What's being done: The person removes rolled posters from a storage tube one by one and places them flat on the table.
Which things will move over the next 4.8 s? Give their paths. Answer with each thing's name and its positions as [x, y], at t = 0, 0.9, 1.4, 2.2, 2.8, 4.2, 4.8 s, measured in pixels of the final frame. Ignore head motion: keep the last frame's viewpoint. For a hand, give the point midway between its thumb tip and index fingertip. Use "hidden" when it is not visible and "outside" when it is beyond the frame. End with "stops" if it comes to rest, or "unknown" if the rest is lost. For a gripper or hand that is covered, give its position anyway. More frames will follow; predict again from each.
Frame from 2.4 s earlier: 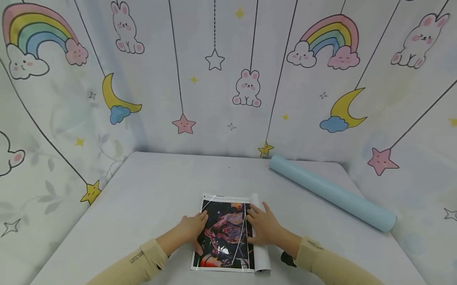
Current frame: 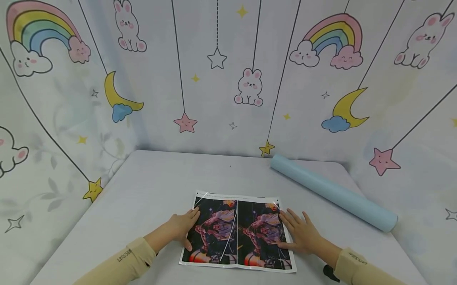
glossy poster with two dark photos: [237, 233] [236, 230] [237, 226] [235, 225] [236, 225] [241, 224] [243, 222]
left hand: [196, 232] [198, 229] [216, 209] [215, 246] [213, 249] [216, 252] [217, 249]
right hand: [281, 231] [279, 231] [265, 245] [247, 269] [253, 217] [257, 199] [260, 199]

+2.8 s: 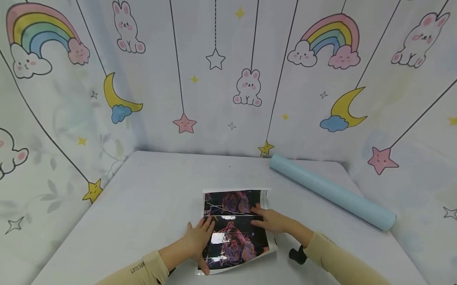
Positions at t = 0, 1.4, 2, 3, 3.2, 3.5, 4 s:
glossy poster with two dark photos: [235, 225] [240, 223] [242, 221] stops
right hand: [252, 216] [256, 198] stops

